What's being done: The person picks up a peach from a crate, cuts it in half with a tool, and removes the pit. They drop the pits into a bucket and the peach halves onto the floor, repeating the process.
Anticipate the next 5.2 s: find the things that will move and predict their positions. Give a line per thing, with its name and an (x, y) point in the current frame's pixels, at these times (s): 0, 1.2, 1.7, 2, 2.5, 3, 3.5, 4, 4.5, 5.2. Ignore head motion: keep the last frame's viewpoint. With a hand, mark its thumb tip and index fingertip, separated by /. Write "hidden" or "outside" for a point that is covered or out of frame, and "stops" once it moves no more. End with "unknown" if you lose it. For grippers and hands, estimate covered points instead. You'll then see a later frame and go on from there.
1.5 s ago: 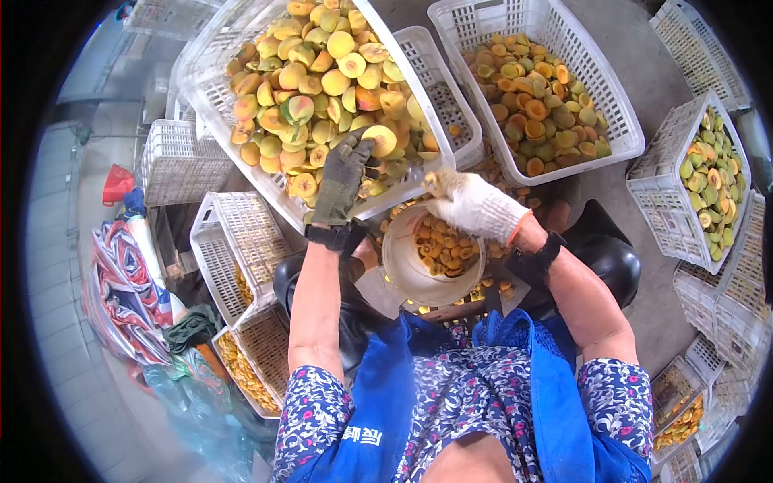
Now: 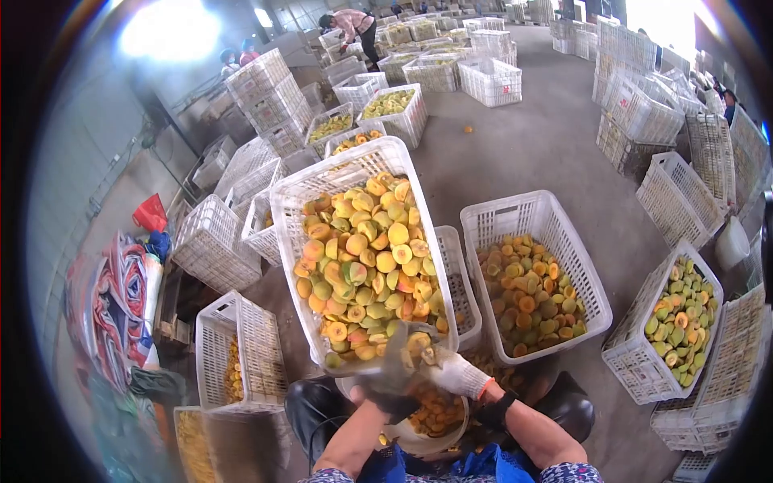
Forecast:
metal pitting tool: (429, 355) hidden (443, 338) (441, 338) (454, 329) (446, 330) (442, 339) (438, 349) hidden hidden
yellow-green peach half: hidden hidden (433, 340) (421, 337) (429, 314) (441, 321) (435, 331) (430, 340) (433, 357) (375, 352)
left hand: (404, 326)/(428, 326) (415, 332)/(415, 318) (423, 337)/(436, 327) (412, 323)/(430, 322) (409, 297)/(434, 294) (425, 312)/(443, 305) (417, 313)/(436, 312) (422, 321)/(436, 327) (427, 325)/(440, 341) (362, 321)/(379, 331)
right hand: (427, 366)/(422, 357) (442, 394)/(444, 392) (437, 348)/(438, 342) (437, 352)/(436, 342) (455, 346)/(453, 330) (443, 353)/(449, 333) (436, 358)/(436, 346) (431, 366)/(422, 348) (434, 385)/(433, 386) (443, 416)/(447, 412)

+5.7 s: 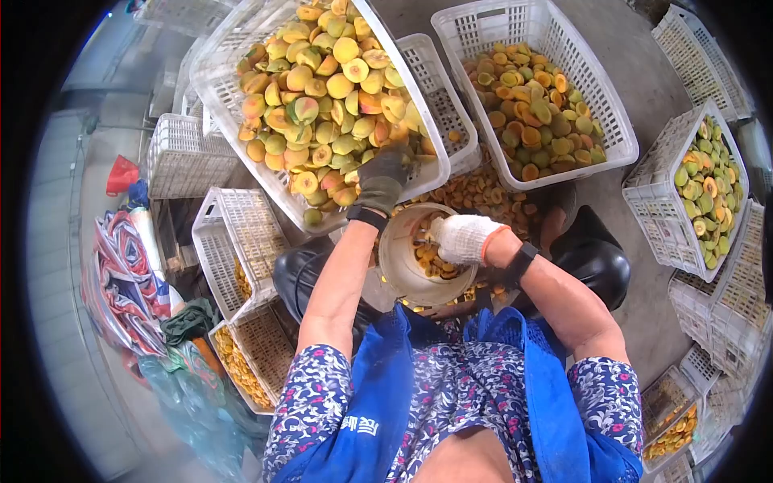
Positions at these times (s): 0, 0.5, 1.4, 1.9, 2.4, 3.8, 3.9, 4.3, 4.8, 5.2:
metal pitting tool: hidden (415, 175) (417, 176) (401, 191) (406, 208) (418, 213) (418, 217) (403, 173) (395, 194) (391, 189)
yellow-green peach half: hidden (396, 166) (404, 163) (390, 182) (396, 196) (406, 208) (403, 211) (397, 157) hidden hidden
yellow peach half: hidden hidden hidden hidden hidden (393, 112) (374, 119) (328, 179) (328, 195) (362, 189)
left hand: (409, 163)/(400, 151) (378, 154)/(392, 142) (395, 167)/(394, 147) (364, 157)/(393, 156) (386, 165)/(405, 189) (390, 126)/(392, 100) (371, 125)/(373, 111) (302, 184)/(331, 169) (298, 197)/(333, 179) (336, 192)/(358, 167)
right hand: (444, 248)/(444, 241) (416, 197)/(420, 182) (420, 210)/(420, 202) (403, 211)/(404, 201) (412, 232)/(415, 228) (427, 233)/(429, 220) (426, 236)/(425, 221) (405, 207)/(409, 200) (402, 232)/(402, 217) (402, 221)/(397, 213)

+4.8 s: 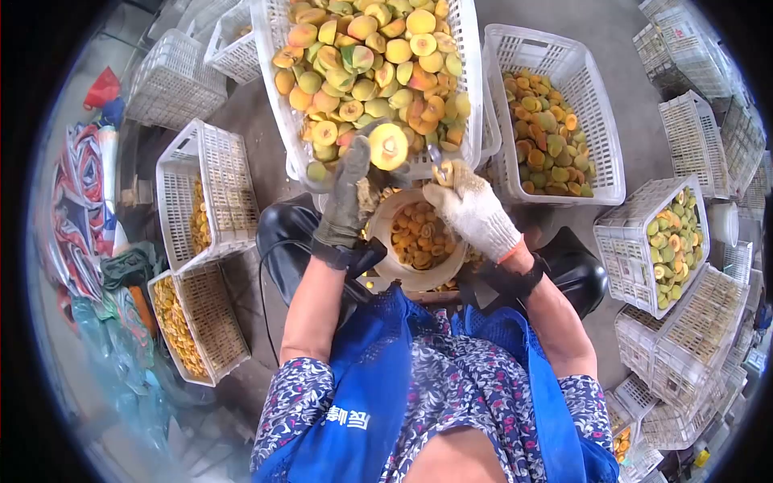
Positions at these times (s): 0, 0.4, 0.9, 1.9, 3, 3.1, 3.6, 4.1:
metal pitting tool: (441, 169) (439, 163) (445, 175) (433, 228) (464, 151) (462, 151) (449, 166) (443, 194)
yellow peach half: (386, 146) (425, 152) (435, 163) (385, 177) hidden hidden hidden hidden
yellow-orange peach half: hidden hidden hidden hidden (448, 132) (453, 137) (450, 150) (431, 183)
left hand: (358, 137)/(390, 133) (404, 145)/(422, 131) (429, 167)/(428, 146) (372, 150)/(397, 156) (451, 137)/(443, 117) (455, 145)/(446, 121) (449, 136)/(453, 126) (424, 152)/(446, 174)
right hand: (436, 207)/(440, 193) (440, 196)/(437, 188) (443, 199)/(443, 197) (449, 249)/(441, 242) (466, 182)/(466, 176) (467, 183)/(468, 178) (448, 186)/(445, 177) (448, 213)/(439, 214)

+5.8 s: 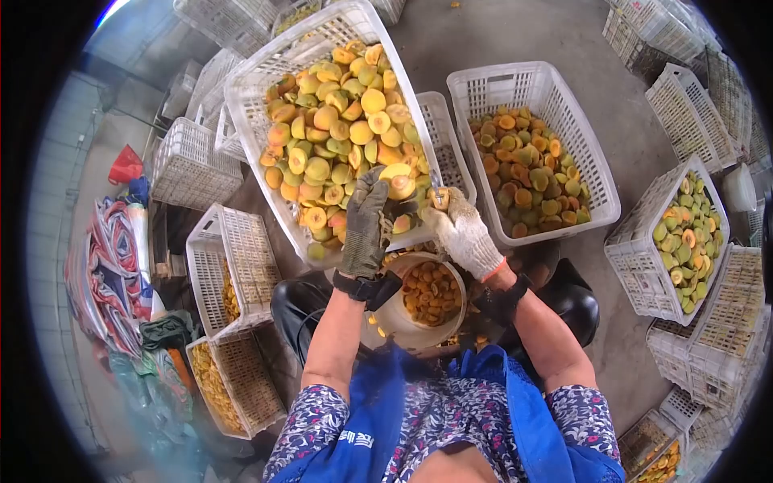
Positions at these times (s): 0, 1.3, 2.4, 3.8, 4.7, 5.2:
metal pitting tool: (438, 198) (420, 223) (419, 276) (425, 217) (410, 243) (420, 292)
yellow peach half: (397, 181) (411, 210) (454, 140) hidden hidden hidden
orange peach half: hidden hidden hidden (410, 206) (406, 228) (381, 268)
left hand: (387, 187)/(389, 171) (388, 191)/(414, 192) (409, 168)/(412, 161) (414, 212)/(412, 191) (394, 206)/(413, 218) (380, 254)/(390, 257)
right hand: (429, 218)/(432, 204) (417, 243)/(419, 227) (434, 285)/(434, 283) (425, 243)/(428, 235) (410, 262)/(409, 255) (436, 305)/(437, 306)

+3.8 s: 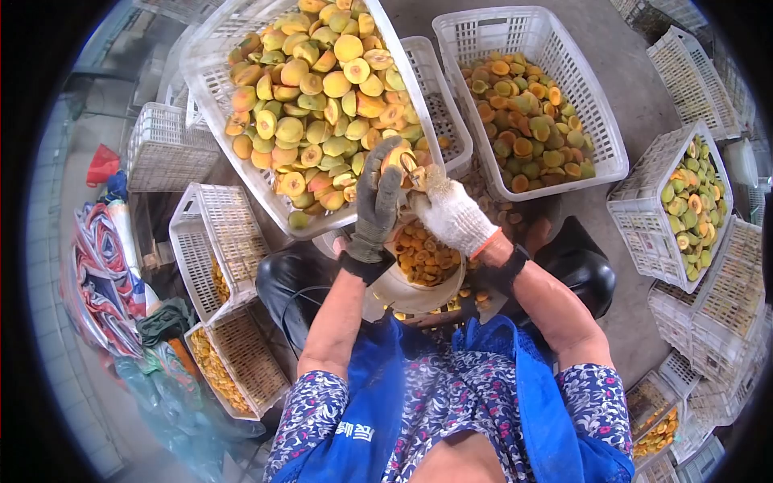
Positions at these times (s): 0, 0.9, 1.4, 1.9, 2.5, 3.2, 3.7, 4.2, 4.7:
metal pitting tool: (417, 174) (401, 205) (416, 259) hidden hidden (535, 332) (578, 401) (569, 406) (517, 376)
orange peach half: (399, 163) (395, 189) (370, 237) (490, 78) hidden hidden hidden hidden hidden
left hand: (405, 170)/(401, 145) (379, 165)/(403, 177) (368, 221)/(380, 222) (423, 170)/(416, 153) (426, 178)/(416, 166) (402, 156)/(402, 149) (390, 160)/(391, 154) (384, 165)/(388, 155) (378, 170)/(386, 157)
right hand: (418, 204)/(422, 194) (403, 227)/(401, 218) (435, 272)/(436, 273) (442, 254)/(432, 245) (441, 254)/(442, 244) (524, 359)/(541, 338) (552, 420)/(577, 413) (551, 417)/(572, 408) (502, 395)/(529, 381)

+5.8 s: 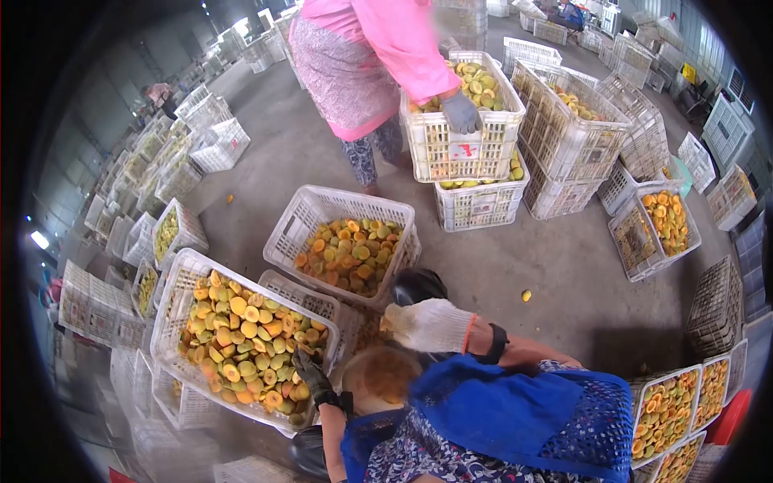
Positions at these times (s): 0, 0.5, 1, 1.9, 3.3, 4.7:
metal pitting tool: (386, 322) (363, 340) (349, 353) (343, 364) (274, 342) (294, 358)
yellow peach half: hidden hidden hidden hidden (249, 346) (279, 359)
left hand: (299, 351)/(297, 345) (295, 355)/(295, 347) (302, 356)/(295, 349) (294, 358)/(291, 350) (236, 356)/(244, 334) (255, 351)/(275, 349)
right hand: (397, 331)/(398, 321) (379, 346)/(374, 339) (364, 361)/(358, 353) (360, 373)/(348, 368) (289, 354)/(282, 349) (301, 367)/(310, 369)

